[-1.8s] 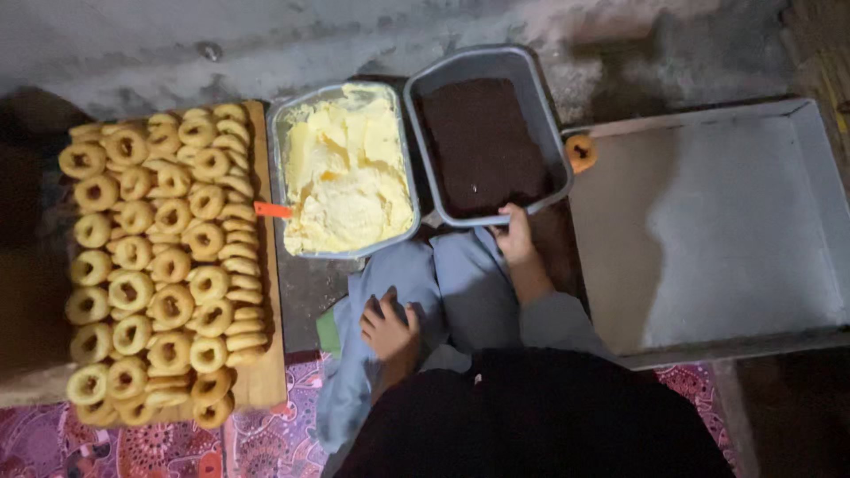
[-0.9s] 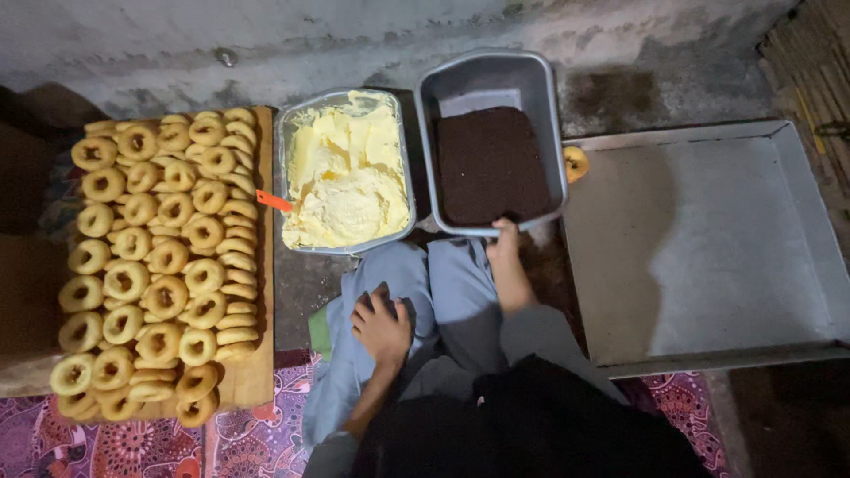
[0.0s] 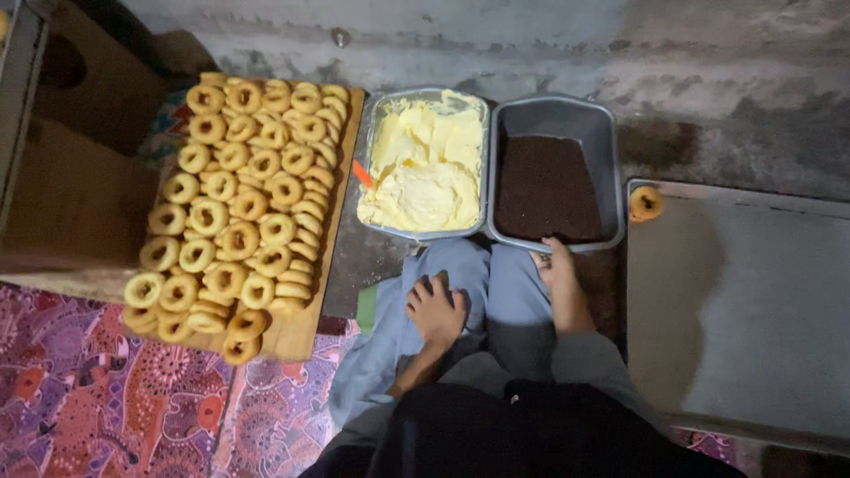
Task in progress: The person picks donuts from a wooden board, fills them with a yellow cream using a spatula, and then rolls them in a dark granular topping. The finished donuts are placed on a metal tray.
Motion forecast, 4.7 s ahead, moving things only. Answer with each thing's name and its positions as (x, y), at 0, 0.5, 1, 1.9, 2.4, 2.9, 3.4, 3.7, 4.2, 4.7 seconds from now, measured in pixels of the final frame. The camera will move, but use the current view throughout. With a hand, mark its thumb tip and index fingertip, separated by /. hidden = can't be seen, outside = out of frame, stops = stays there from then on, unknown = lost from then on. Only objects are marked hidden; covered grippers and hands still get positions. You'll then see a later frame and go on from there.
pale ring donut: (258, 291) (244, 282) (231, 319) (364, 243) (410, 263) (392, 242) (412, 227) (454, 229) (559, 224) (555, 202)
golden ring donut: (247, 324) (247, 324) (249, 317) (387, 244) (406, 278) (394, 272) (409, 264) (448, 259) (528, 210) (539, 212)
golden ring donut: (240, 348) (240, 348) (294, 311) (397, 238) hidden hidden hidden hidden hidden hidden
left hand: (456, 292)/(438, 277) (253, 286)/(243, 302) (235, 313)/(207, 345) (366, 249)/(360, 233) (391, 265)/(411, 256) (377, 266)/(396, 255) (388, 259)/(407, 249) (435, 249)/(452, 238) (529, 215)/(521, 203) (526, 209)/(539, 206)
right hand: (544, 232)/(544, 234) (539, 254)/(536, 244) (562, 294)/(562, 288) (465, 277)/(467, 249) (414, 282)/(415, 267) (404, 258)/(397, 250) (417, 252)/(412, 241) (462, 249)/(459, 235) (564, 231)/(567, 221) (565, 209)/(580, 182)

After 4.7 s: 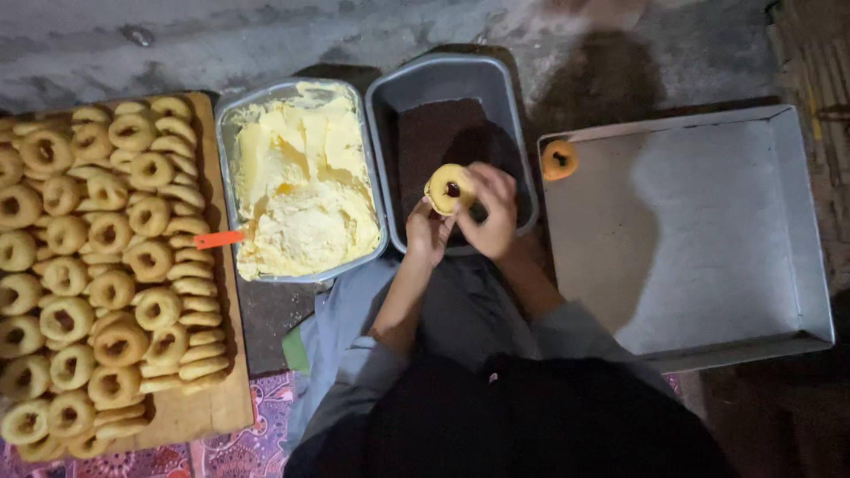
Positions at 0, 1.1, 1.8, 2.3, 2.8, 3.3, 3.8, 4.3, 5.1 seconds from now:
pale ring donut: (452, 187) (558, 202) stops
yellow ring donut: (206, 381) (205, 388) (317, 335) (360, 316) (284, 250) (272, 295) (282, 300) (328, 275) (446, 203)
yellow ring donut: (203, 368) (202, 378) (271, 356) (324, 340) (269, 326) (294, 312) (301, 309) (352, 286) (430, 206)
left hand: (427, 197)/(440, 188) (176, 382)/(178, 399) (299, 331)/(320, 313) (307, 327)/(335, 318) (241, 326)/(270, 307) (273, 312)/(294, 293) (279, 305)/(301, 283) (335, 282)/(353, 266) (415, 207)/(429, 203)
right hand: (459, 203)/(465, 174) (539, 217)/(552, 205) (347, 342)/(333, 315) (380, 316)/(373, 297) (300, 268)/(285, 260) (300, 307)/(282, 302) (301, 316)/(290, 307) (343, 290)/(334, 281) (454, 219)/(454, 207)

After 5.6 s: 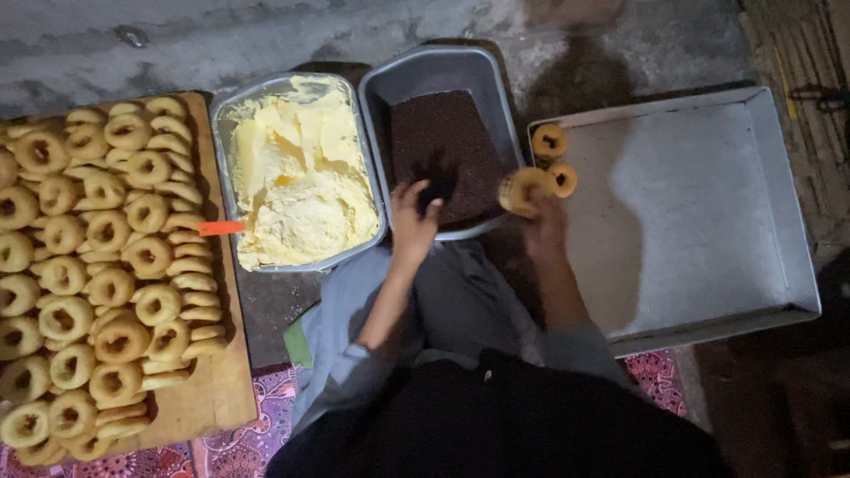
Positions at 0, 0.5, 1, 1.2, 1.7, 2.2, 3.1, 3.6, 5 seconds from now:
yellow ring donut: (529, 189) (561, 210) stops
yellow ring donut: (169, 341) (169, 341) (169, 341) (157, 344) (139, 374) (341, 294) (306, 272) (291, 255) (369, 246)
yellow ring donut: (116, 380) (116, 380) (116, 380) (116, 380) (105, 387) (308, 302) (309, 312) (307, 291) (356, 267)
left hand: (433, 199)/(422, 181) (219, 341)/(182, 376) (181, 331)/(166, 360) (157, 334)/(158, 355) (110, 370)/(86, 407) (321, 307)/(304, 288) (278, 310)/(300, 298) (279, 294)/(296, 279) (332, 263)/(352, 252)
right hand: (538, 191)/(536, 182) (561, 201)/(568, 202) (523, 207)/(540, 203) (502, 206)/(517, 201) (479, 231)/(483, 224) (361, 281)/(361, 273) (314, 300)/(305, 288) (300, 272)/(291, 264) (385, 272)/(374, 262)

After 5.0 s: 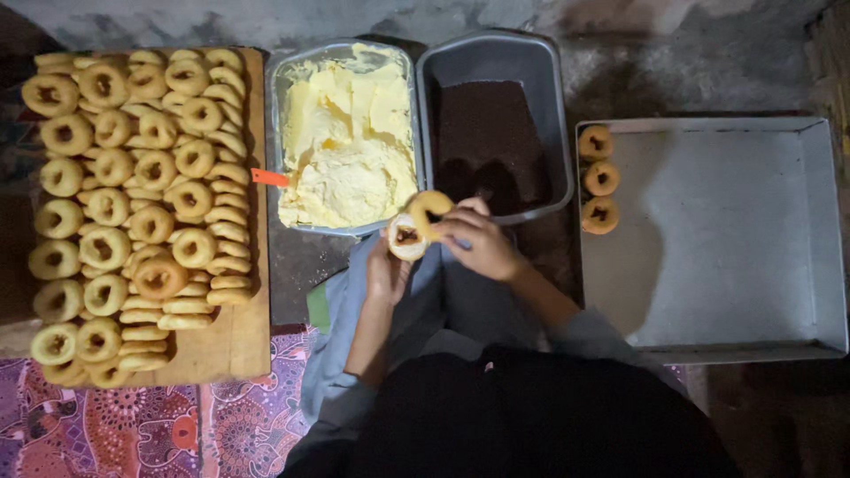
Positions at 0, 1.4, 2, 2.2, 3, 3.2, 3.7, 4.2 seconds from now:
yellow ring donut: (432, 214) (435, 189) (525, 169) (502, 163) (624, 252) (617, 249) hidden hidden
yellow ring donut: (406, 236) (418, 228) (478, 164) (487, 175) hidden hidden hidden hidden
dark golden ring donut: (159, 278) (159, 278) (159, 278) (159, 278) (159, 278) (159, 278) (159, 278) (153, 249)
left hand: (384, 229)/(404, 221) (398, 231)/(411, 221) (467, 165)/(474, 164) (473, 173)/(486, 166) (379, 228)/(379, 219) (314, 279)/(313, 272) (165, 271)/(157, 278) (148, 248)/(131, 277)
right hand: (441, 242)/(434, 230) (442, 212)/(437, 197) (543, 176)/(538, 163) (508, 183)/(509, 168) (633, 254)/(642, 254) (625, 250)/(626, 249) (599, 230)/(609, 226) (586, 232)/(589, 223)

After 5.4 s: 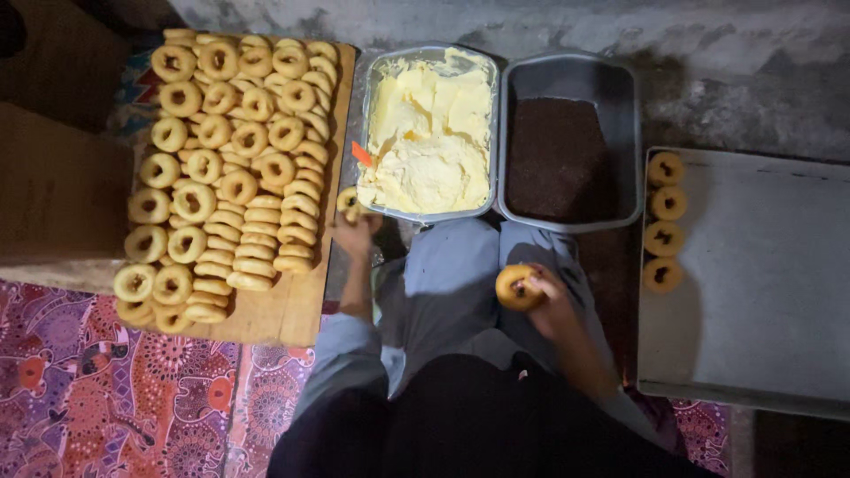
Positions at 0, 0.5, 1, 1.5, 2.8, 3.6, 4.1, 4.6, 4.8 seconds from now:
dark golden ring donut: (519, 287) (524, 284) (488, 277) (514, 283) (509, 294) (505, 269) (524, 293) (500, 305) (508, 301)
pale ring donut: (352, 204) (352, 210) (263, 224) stops
large yellow ring donut: hidden hidden (322, 243) (439, 273) (436, 280) (459, 294) (452, 297) (458, 298) (463, 299)
left hand: (362, 211)/(346, 208) (348, 199)/(331, 195) (295, 253)/(317, 234) (426, 265)/(425, 253) (430, 268)/(446, 263) (445, 279)/(442, 262) (418, 271)/(441, 264) (453, 283)/(443, 284) (462, 286)/(451, 286)
right hand: (535, 278)/(526, 266) (535, 276)/(530, 267) (516, 259)/(492, 259) (542, 283)/(528, 263) (544, 284)/(529, 280) (503, 298)/(500, 282) (550, 285)/(529, 268) (521, 307)/(502, 290) (531, 305)/(505, 291)

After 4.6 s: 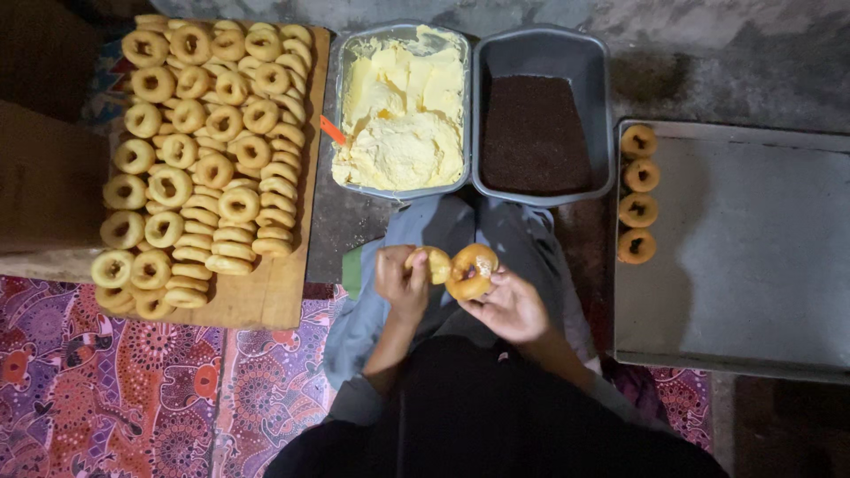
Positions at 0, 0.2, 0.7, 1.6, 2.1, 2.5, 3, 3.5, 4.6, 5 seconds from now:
dark golden ring donut: (471, 271) (479, 267) (495, 251) (381, 237) (389, 228) (379, 231) (376, 232) (428, 228) (525, 153) (529, 159)
large yellow ring donut: (429, 264) (435, 266) (424, 269) (402, 172) (396, 182) (381, 206) (386, 218) (440, 209) (571, 172) (542, 148)
left hand: (424, 250)/(414, 251) (434, 254)/(423, 253) (383, 246)/(435, 246) (350, 230)/(377, 221) (363, 228)/(380, 212) (364, 229)/(377, 211) (351, 228)/(374, 212) (410, 230)/(425, 214) (523, 161)/(523, 148) (514, 155)/(531, 150)
right hand: (492, 274)/(475, 259) (502, 271)/(478, 259) (528, 245)/(507, 236) (399, 186)/(394, 176) (391, 199)/(385, 190) (383, 218)/(384, 209) (394, 235)/(389, 226) (443, 222)/(441, 212) (592, 164)/(585, 156) (561, 152)/(576, 130)

